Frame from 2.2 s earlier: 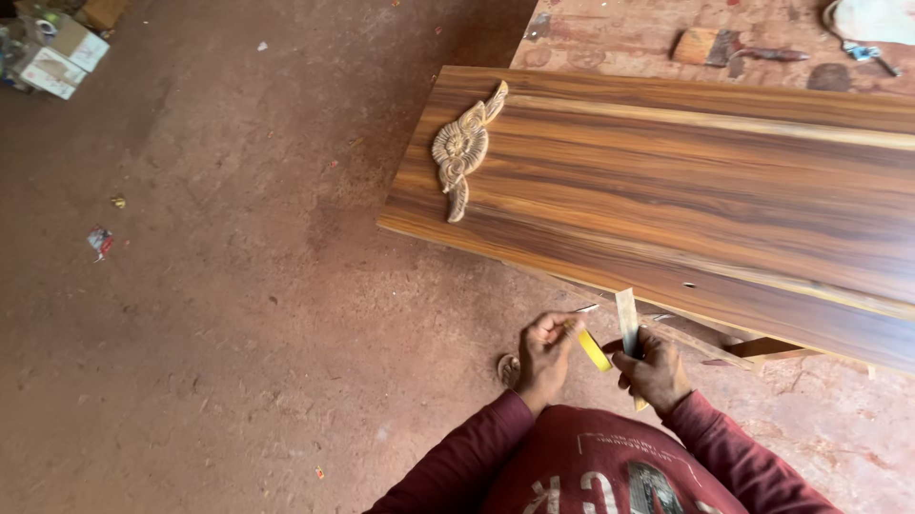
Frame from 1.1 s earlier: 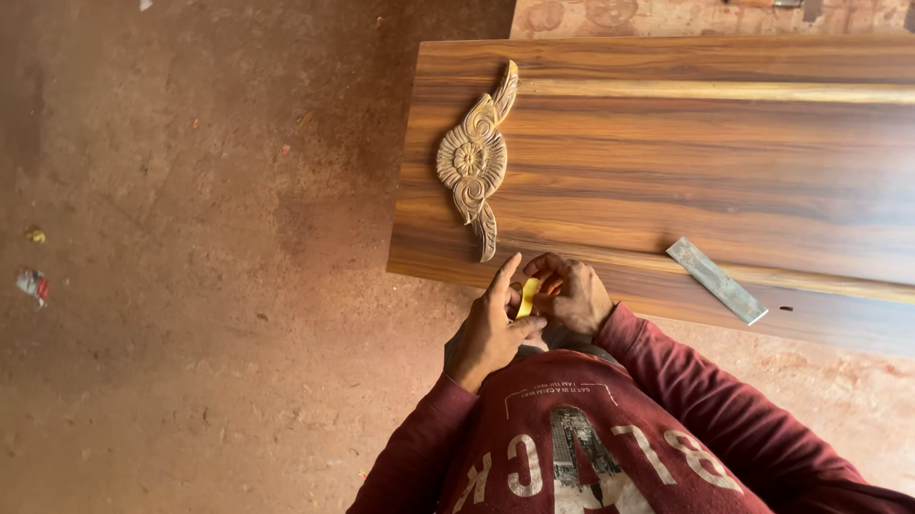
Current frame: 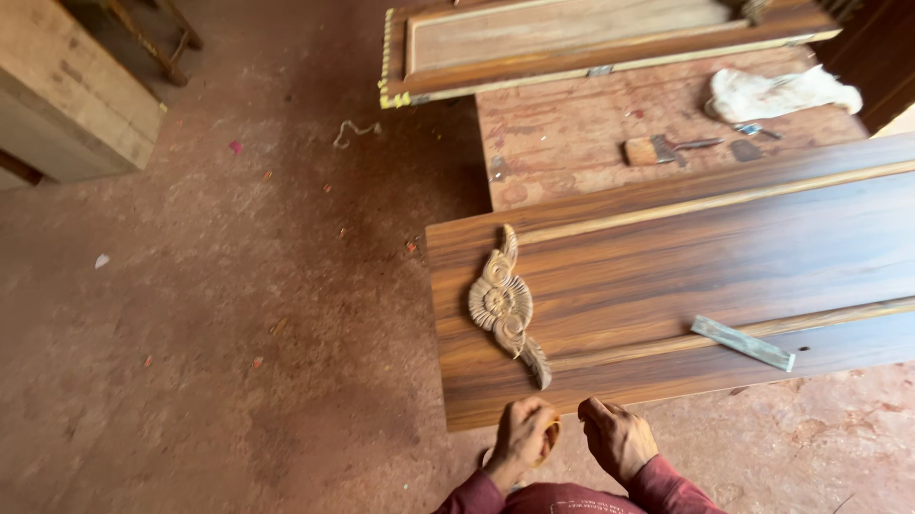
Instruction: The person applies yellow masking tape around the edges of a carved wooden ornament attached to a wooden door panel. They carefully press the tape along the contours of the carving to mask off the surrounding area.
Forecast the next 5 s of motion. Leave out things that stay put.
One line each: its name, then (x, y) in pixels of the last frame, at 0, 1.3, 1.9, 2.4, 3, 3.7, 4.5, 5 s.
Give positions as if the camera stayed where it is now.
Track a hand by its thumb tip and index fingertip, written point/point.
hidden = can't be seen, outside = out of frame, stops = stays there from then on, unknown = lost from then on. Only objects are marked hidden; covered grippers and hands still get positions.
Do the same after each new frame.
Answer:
yellow masking tape roll: (548, 435) (573, 479) (527, 457) (538, 435) (567, 436) (545, 463) stops
left hand: (551, 415)/(553, 426) (580, 451)/(582, 463) (534, 434)/(537, 446) (544, 442)/(538, 399) (579, 444)/(559, 394) (567, 428)/(564, 443) stops
right hand: (590, 421)/(587, 415) (653, 414)/(650, 423) (603, 433)/(594, 429) (582, 437)/(578, 443) (579, 436)/(577, 432) (593, 407)/(603, 403) stops

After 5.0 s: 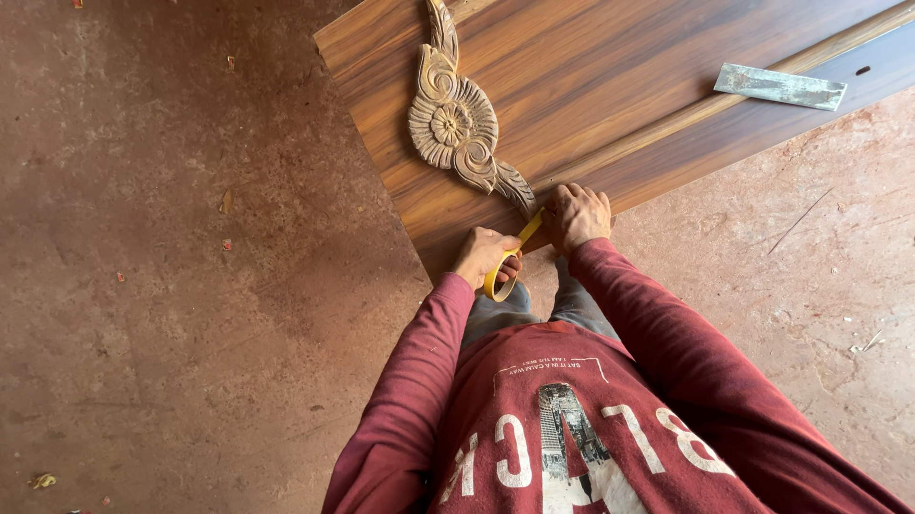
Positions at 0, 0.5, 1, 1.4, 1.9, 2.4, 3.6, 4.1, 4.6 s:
yellow masking tape roll: (502, 277) (503, 275) (501, 274) (502, 275) (501, 276) (515, 258) (534, 289) (591, 301) (575, 287)
left hand: (518, 239)/(518, 252) (516, 239)/(518, 251) (514, 239)/(515, 252) (514, 239)/(515, 251) (514, 240)/(513, 251) (523, 245)/(517, 261) (546, 276)/(549, 283) (591, 269)/(591, 273) (569, 253)/(577, 262)
right hand: (545, 211)/(554, 203) (541, 212)/(552, 204) (540, 214)/(552, 206) (543, 211)/(557, 194) (545, 259)/(540, 209) (546, 256)/(521, 225) (561, 264)/(546, 247) (582, 235)/(584, 233) (582, 231)/(586, 223)

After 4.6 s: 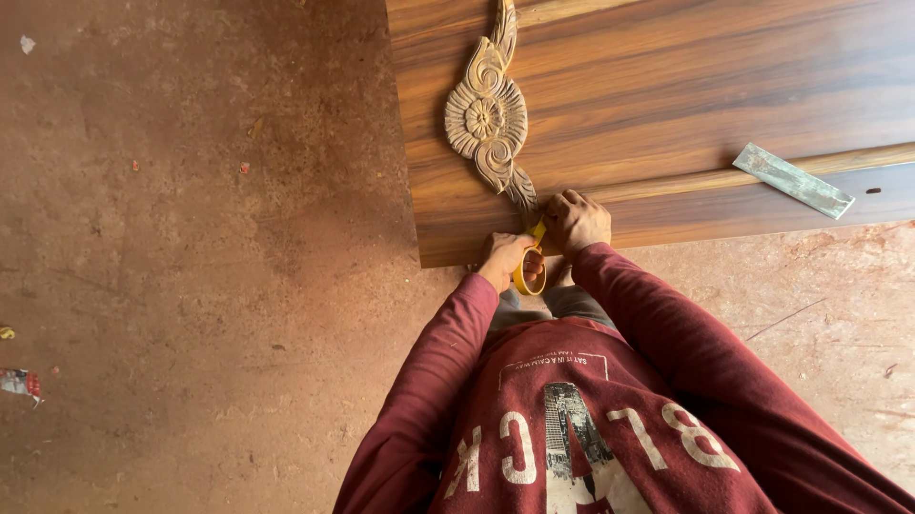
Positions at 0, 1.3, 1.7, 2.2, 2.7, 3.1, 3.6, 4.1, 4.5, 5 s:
yellow masking tape roll: (529, 271) (525, 267) (525, 269) (525, 264) (474, 251) (529, 250) (499, 246) hidden hidden hidden
left hand: (533, 238)/(539, 249) (531, 234)/(535, 244) (531, 236)/(535, 248) (531, 232)/(535, 241) (480, 224)/(484, 231) (531, 252)/(534, 259) (524, 256)/(524, 248) (537, 266)/(545, 219) (546, 264)/(548, 199) (545, 264)/(552, 206)
right hand: (543, 216)/(550, 209) (573, 231)/(542, 213) (572, 242)/(542, 219) (569, 243)/(539, 216) (574, 243)/(534, 223) (544, 246)/(539, 235) (587, 207)/(585, 212) (576, 201)/(562, 200) stops

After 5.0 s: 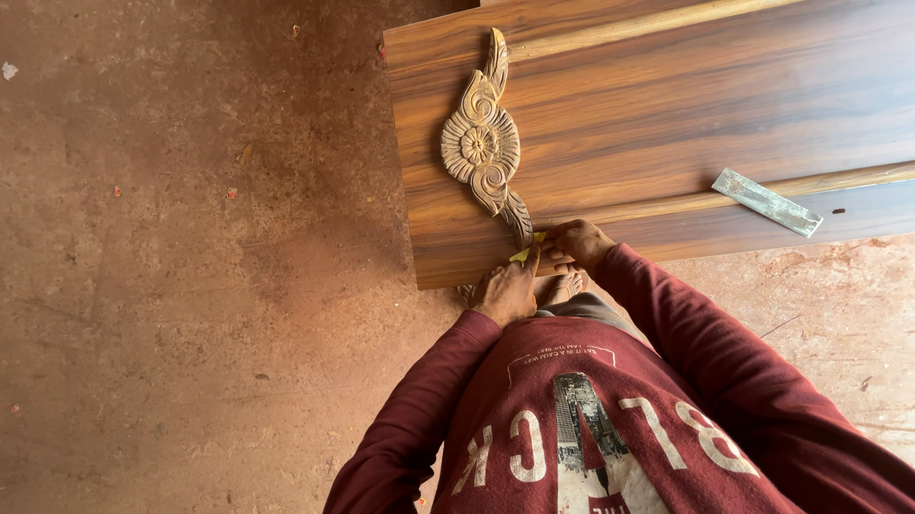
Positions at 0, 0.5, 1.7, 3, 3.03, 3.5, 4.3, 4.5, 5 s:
yellow masking tape roll: hidden hidden hidden hidden hidden hidden (472, 293) (467, 285) (456, 273)
left hand: (526, 297)/(533, 240) (520, 276)/(537, 238) (524, 292)/(530, 241) (529, 291)/(538, 236) (530, 291)/(538, 236) (537, 293)/(533, 235) (490, 300)/(479, 269) (482, 282)/(474, 252) (477, 276)/(471, 251)
right hand: (552, 236)/(540, 238) (547, 246)/(537, 239) (573, 266)/(541, 230) (557, 272)/(543, 232) (555, 273)/(544, 232) (584, 275)/(552, 235) (567, 264)/(546, 224) (559, 260)/(536, 217) (622, 233)/(605, 195)

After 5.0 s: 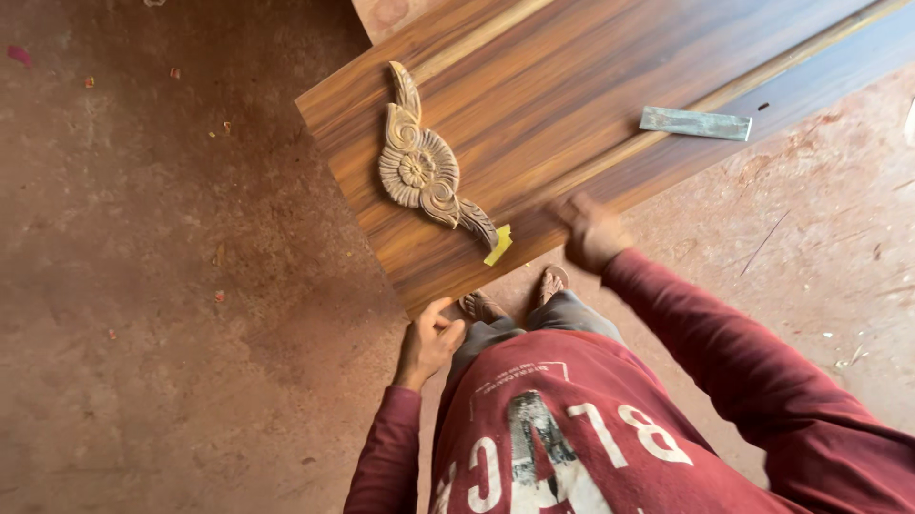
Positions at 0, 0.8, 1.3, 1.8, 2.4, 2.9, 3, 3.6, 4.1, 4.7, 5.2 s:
yellow masking tape roll: (442, 328) (487, 272) (470, 237) (436, 276) (476, 264) (548, 295) (551, 289) (547, 288) (550, 288) (546, 293) (536, 288)
left hand: (461, 325)/(449, 303) (488, 280)/(478, 256) (473, 248)/(463, 222) (445, 259)/(450, 256) (445, 243)/(447, 239) (462, 224)/(458, 227) (469, 221)/(464, 225) (471, 221)/(466, 225) (473, 219)/(469, 224) (479, 230)/(471, 242) (477, 231)/(453, 239)
right hand: (576, 238)/(548, 210) (611, 173)/(582, 135) (480, 238)/(476, 217) (449, 252)/(453, 217) (475, 280)/(469, 256) (549, 324)/(542, 319) (556, 320)/(547, 312) (553, 323)/(540, 311) (559, 317)/(551, 309) (564, 331)/(549, 316) (557, 336)/(528, 278)

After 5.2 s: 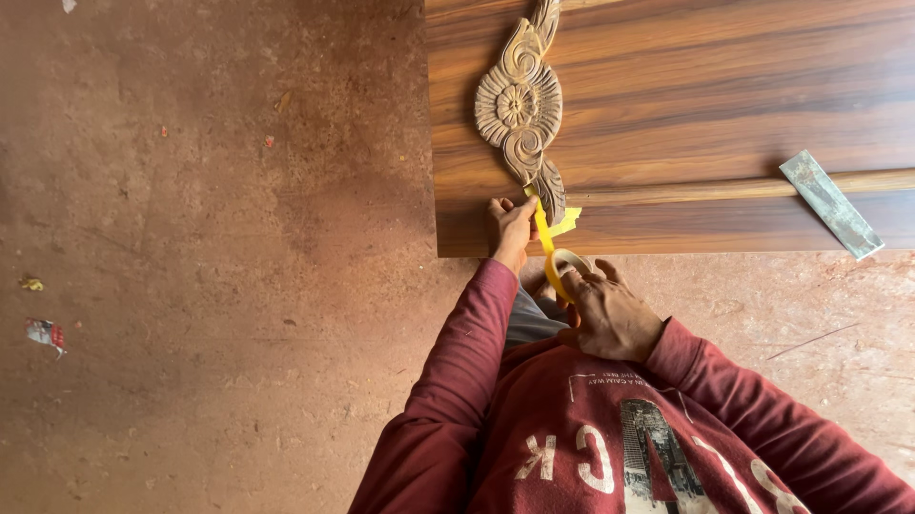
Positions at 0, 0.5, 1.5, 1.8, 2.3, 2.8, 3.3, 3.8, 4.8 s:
yellow masking tape roll: (569, 277) (585, 275) (585, 290) (580, 292) (574, 287) (576, 289) (576, 286) (568, 277) (567, 280)
left hand: (535, 198)/(508, 198) (522, 197)/(514, 197) (527, 202)/(523, 208) (527, 203)/(522, 207) (527, 198)/(521, 204) (528, 199)/(522, 204) (526, 193)/(520, 210) (527, 199)/(529, 210) (529, 201)/(525, 218)
right hand: (570, 331)/(566, 265) (579, 326)/(573, 267) (577, 335)/(574, 272) (578, 340)/(571, 295) (571, 336)/(564, 279) (572, 336)/(565, 286) (574, 333)/(570, 292) (562, 333)/(562, 272) (556, 336)/(556, 271)

